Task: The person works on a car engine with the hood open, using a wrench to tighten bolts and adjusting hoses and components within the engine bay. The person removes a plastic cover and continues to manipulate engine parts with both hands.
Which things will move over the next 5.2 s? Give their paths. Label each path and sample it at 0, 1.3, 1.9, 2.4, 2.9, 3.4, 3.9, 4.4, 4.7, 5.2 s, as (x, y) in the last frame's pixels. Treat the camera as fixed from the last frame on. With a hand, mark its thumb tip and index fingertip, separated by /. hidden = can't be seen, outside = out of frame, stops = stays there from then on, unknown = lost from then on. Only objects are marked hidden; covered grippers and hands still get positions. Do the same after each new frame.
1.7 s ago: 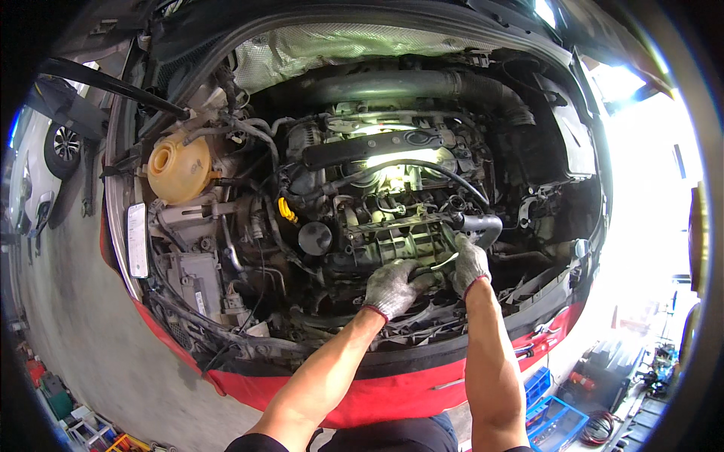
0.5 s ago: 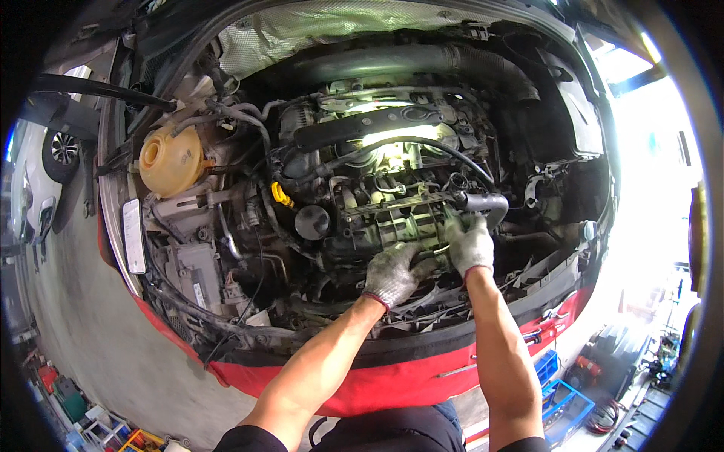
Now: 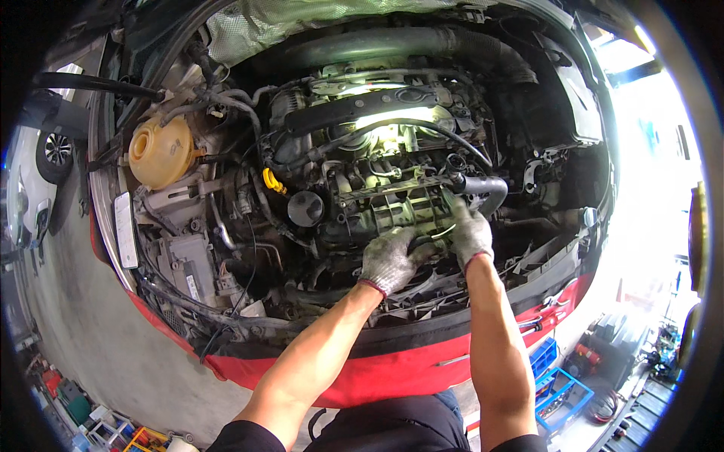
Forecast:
ratchet wrench with black handle: (427, 238) (431, 241) (429, 238) (427, 228) (430, 224) (428, 224) (417, 228) (417, 230) (418, 231) (425, 240)

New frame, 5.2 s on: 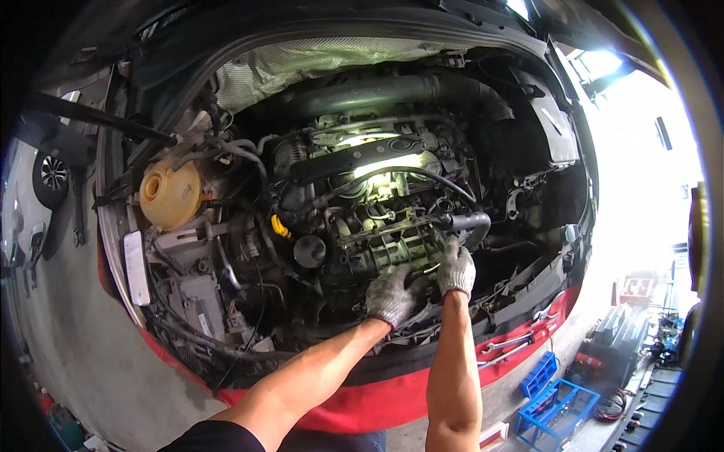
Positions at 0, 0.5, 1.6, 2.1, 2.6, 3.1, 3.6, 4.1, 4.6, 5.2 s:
ratchet wrench with black handle: (421, 273) (421, 276) (419, 275) (418, 275) (418, 273) (421, 281) (397, 314) (369, 276) (379, 273) (384, 255)
left hand: (425, 282)/(412, 268) (427, 282)/(415, 269) (424, 283)/(412, 268) (423, 284)/(411, 270) (422, 280)/(412, 267) (427, 290)/(418, 275) (397, 323)/(393, 305) (362, 286)/(364, 269) (384, 288)/(377, 273) (385, 272)/(375, 257)
right hand: (449, 241)/(452, 248) (454, 239)/(453, 249) (446, 243)/(453, 247) (447, 241)/(457, 241) (442, 240)/(452, 244) (449, 247)/(456, 254) (441, 280)/(443, 286) (398, 257)/(406, 261) (407, 253)/(413, 249) (406, 241)/(415, 239)

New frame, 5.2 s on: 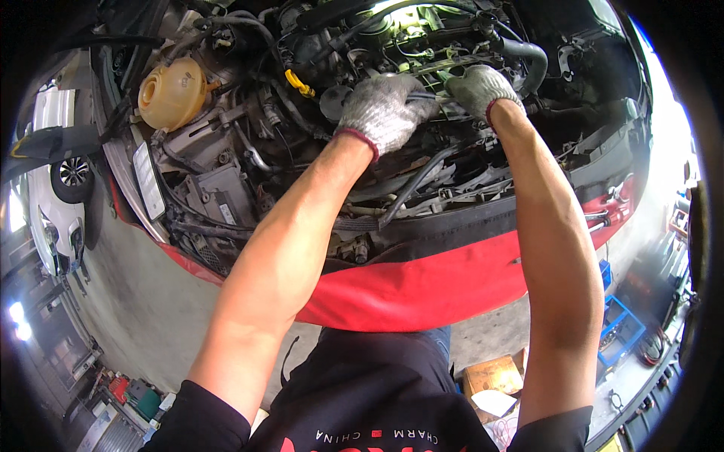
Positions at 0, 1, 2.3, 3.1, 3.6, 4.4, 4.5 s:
ratchet wrench with black handle: (428, 96) (427, 104) (461, 26) (455, 36) (413, 48) (426, 109) (431, 105)
left hand: (433, 107)/(416, 95) (439, 110)/(420, 106) (378, 10)/(414, 33) (369, 26)/(378, 34) (371, 110)/(381, 112) (429, 124)/(419, 116) (432, 122)/(423, 114)
right hand: (452, 80)/(463, 83) (472, 95)/(475, 92) (465, 69)/(483, 73) (455, 76)/(473, 89) (416, 85)/(442, 100) (427, 130)/(434, 128) (431, 126)/(435, 126)

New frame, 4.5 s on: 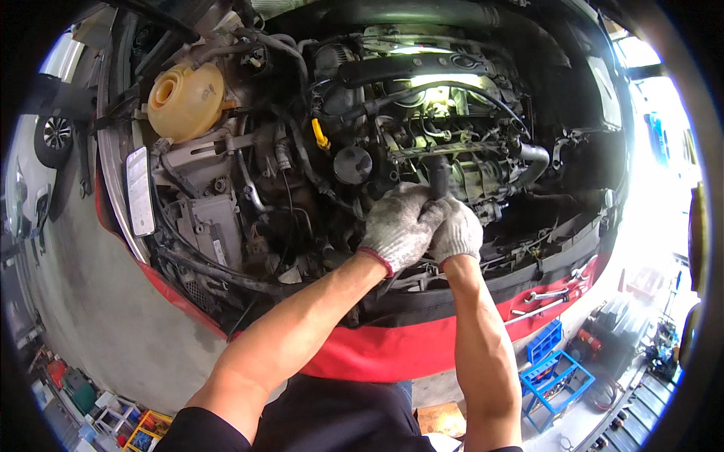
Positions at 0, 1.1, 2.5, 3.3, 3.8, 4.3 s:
ratchet wrench with black handle: (439, 186) (473, 179) (455, 162) (464, 176) (480, 193) (475, 198)
left hand: (441, 208)/(432, 196) (440, 244)/(426, 208) (343, 242)/(335, 221) (423, 178)/(443, 182) (418, 174)/(437, 181) (428, 176)/(442, 184)
right hand: (432, 204)/(433, 202) (425, 189)/(432, 208) (435, 175)/(439, 184) (439, 177)/(450, 191) (451, 178)/(449, 191) (460, 185)/(449, 195)

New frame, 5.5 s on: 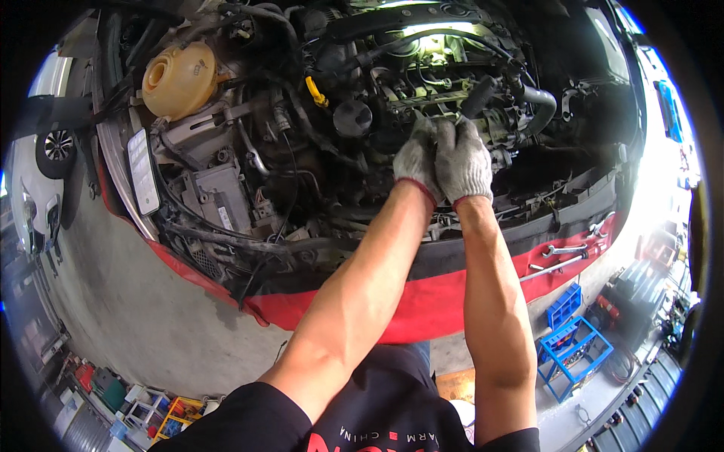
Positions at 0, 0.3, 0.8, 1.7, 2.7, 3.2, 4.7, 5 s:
ratchet wrench with black handle: (473, 105) (469, 100) (486, 128) (466, 114) (486, 127) (481, 118) (485, 120) (475, 110)
right hand: (442, 119)/(453, 126) (442, 121)/(455, 127) (451, 125)/(462, 136) (445, 129)/(450, 134) (457, 132)/(462, 142) (454, 125)/(460, 132) (459, 126)/(462, 135) (447, 126)/(455, 132)

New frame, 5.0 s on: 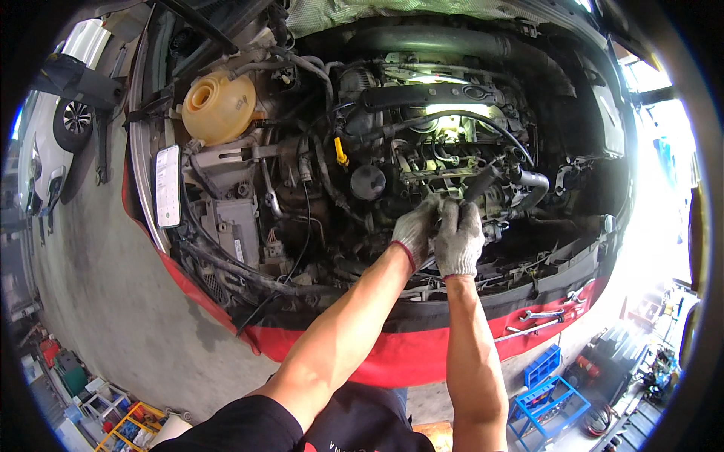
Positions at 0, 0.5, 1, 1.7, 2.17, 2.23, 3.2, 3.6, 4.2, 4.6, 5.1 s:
ratchet wrench with black handle: (476, 189) (484, 197) (484, 190) (481, 188) (477, 192) (484, 195) (485, 211) (471, 187) (434, 235) (415, 213) (412, 209)
left hand: (429, 191)/(443, 202) (428, 191)/(443, 201) (443, 195)/(451, 203) (444, 197)/(453, 211) (456, 215)/(449, 215) (440, 202)/(446, 205) (438, 197)/(446, 205) (429, 190)/(445, 200) (430, 189)/(440, 206) (392, 219)/(401, 212) (303, 218)/(316, 216)
right hand: (450, 201)/(456, 206) (457, 200)/(461, 207) (459, 200)/(464, 205) (457, 202)/(458, 206) (451, 204)/(455, 207) (458, 201)/(460, 206) (458, 205)/(457, 210) (439, 203)/(443, 199) (456, 203)/(439, 210) (433, 202)/(448, 201) (427, 200)/(446, 201)

